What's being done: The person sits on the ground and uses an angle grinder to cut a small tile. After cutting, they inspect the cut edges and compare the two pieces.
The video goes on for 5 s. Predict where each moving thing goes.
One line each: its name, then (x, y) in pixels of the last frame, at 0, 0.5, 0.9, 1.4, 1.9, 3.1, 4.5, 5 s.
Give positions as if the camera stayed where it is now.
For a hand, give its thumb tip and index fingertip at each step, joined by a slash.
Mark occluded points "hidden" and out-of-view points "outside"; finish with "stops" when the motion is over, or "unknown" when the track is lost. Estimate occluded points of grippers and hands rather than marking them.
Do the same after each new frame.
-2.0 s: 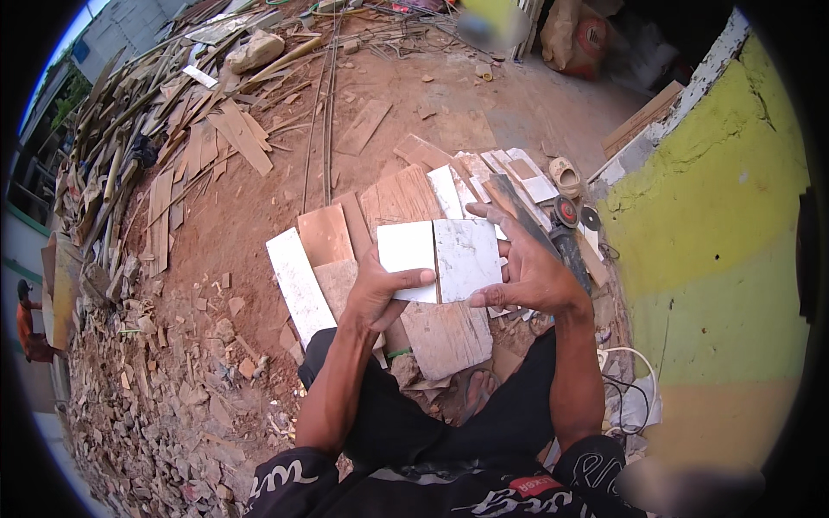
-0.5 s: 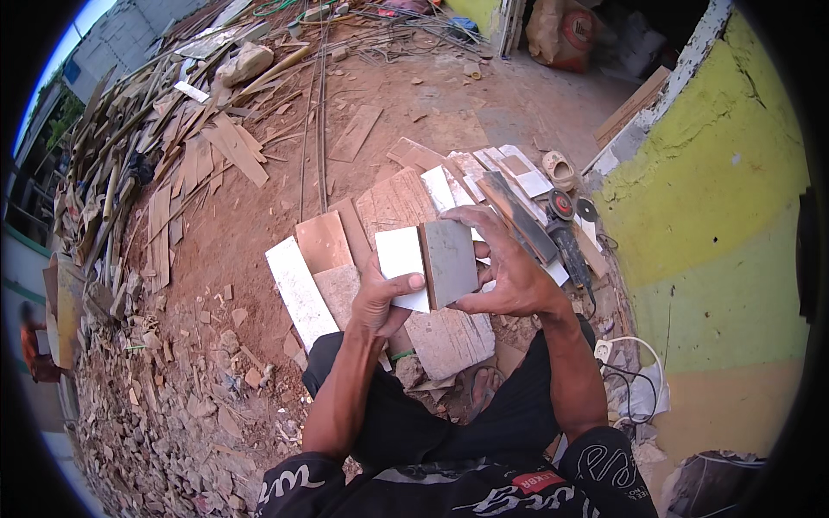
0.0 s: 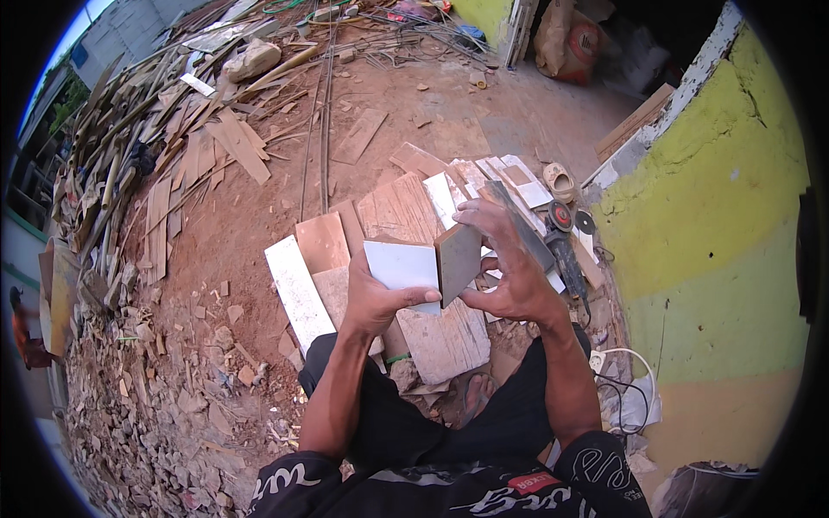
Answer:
small plain white tile: (402, 269) (401, 283) (403, 288) (398, 278) (402, 271) (389, 261) (404, 270) (407, 265)
white marbled square tile: (459, 262) (459, 257) (458, 255) (449, 271) (453, 274) (444, 265) (456, 278) (456, 274)
left hand: (435, 294)/(415, 247) (435, 306)/(418, 275) (436, 308)/(422, 282) (425, 299)/(411, 259) (419, 285)/(422, 244) (386, 266)/(415, 236) (399, 272)/(416, 240) (407, 269)/(419, 236)
right hand: (461, 292)/(458, 216) (456, 284)/(458, 227) (453, 284)/(456, 235) (462, 295)/(452, 228) (467, 308)/(457, 229) (457, 315)/(467, 205) (460, 315)/(460, 233) (459, 314)/(459, 229)

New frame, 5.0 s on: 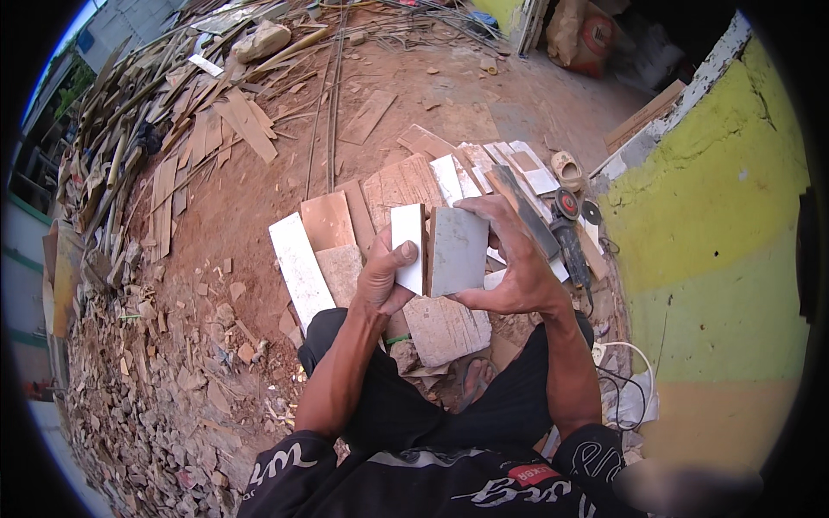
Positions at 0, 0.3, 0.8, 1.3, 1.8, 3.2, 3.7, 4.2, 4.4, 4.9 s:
small plain white tile: (409, 241) (407, 241) (406, 236) (410, 235) (404, 234) (401, 234) (408, 230) (414, 218) (412, 218) (400, 205)
white marbled square tile: (459, 251) (457, 248) (471, 229) (498, 210) (504, 218) (514, 209) (497, 191) (485, 191) (472, 194) (440, 212)
left hand: (409, 243)/(423, 213) (409, 243)/(423, 213) (411, 235)/(416, 215) (420, 229)/(418, 217) (414, 230)/(412, 213) (410, 230)/(408, 204) (404, 213)/(410, 204) (381, 207)/(406, 198) (380, 209)/(408, 198) (384, 214)/(417, 189)
right hand: (460, 293)/(463, 206) (459, 293)/(464, 205) (458, 278)/(484, 192) (466, 241)/(514, 185) (464, 254)/(536, 185) (517, 213)/(501, 189) (517, 198)/(507, 176) (502, 208)/(505, 182) (485, 217)/(491, 189) (454, 238)/(461, 211)

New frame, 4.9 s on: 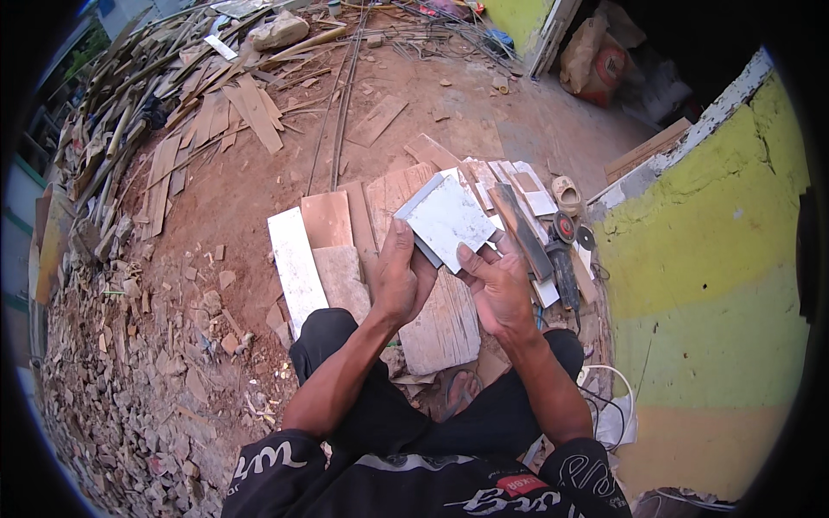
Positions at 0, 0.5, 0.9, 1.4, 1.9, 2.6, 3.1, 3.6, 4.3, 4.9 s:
small plain white tile: (413, 211) (407, 204) (417, 209) (417, 209) (421, 207) (432, 223) (453, 223) (418, 277) (460, 267) (460, 267)
white marbled square tile: (451, 223) (442, 224) (444, 226) (448, 224) (467, 224) (524, 213) (578, 203) (557, 253) (485, 300) (488, 299)
left hand: (398, 218)/(430, 197) (404, 231)/(422, 198) (412, 245)/(426, 202) (407, 242)/(422, 207) (401, 228)/(418, 203) (446, 229)/(424, 208) (449, 223)/(437, 210) (418, 281)/(398, 265) (473, 290)/(471, 287) (466, 284)/(465, 280)
right hand: (462, 249)/(470, 224) (448, 256)/(457, 219) (447, 259)/(453, 224) (447, 259)/(456, 221) (481, 245)/(485, 213) (524, 239)/(536, 214) (573, 229)/(576, 204) (557, 268)/(559, 251) (476, 313)/(483, 306) (501, 291)/(475, 291)

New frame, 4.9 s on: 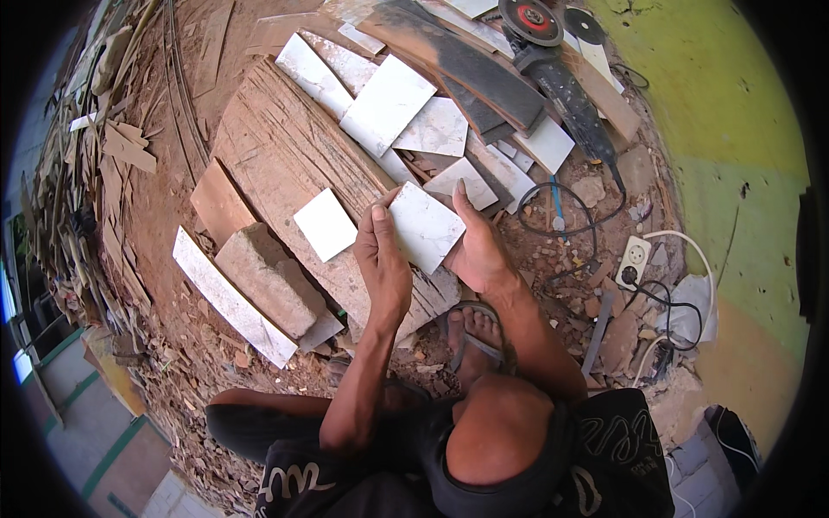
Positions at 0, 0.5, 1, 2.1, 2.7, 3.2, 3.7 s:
white marbled square tile: (425, 227) (379, 234) (430, 210) (350, 178) (357, 175) stops
angle grinder: (560, 80) (560, 80) (560, 80) (560, 80) (560, 80) (552, 76) (563, 103)
left hand: (383, 210)/(390, 193) (475, 189)/(409, 121) (376, 209)/(334, 160) (355, 221)/(321, 162) (368, 222)/(313, 166) (357, 217)/(302, 177) (529, 249)/(513, 225)
right hand: (457, 185)/(416, 198) (454, 207)/(409, 198) (451, 199)/(421, 194) (356, 176)/(366, 157) (596, 111)/(613, 96) (553, 109)/(576, 84) (534, 154)/(535, 123)

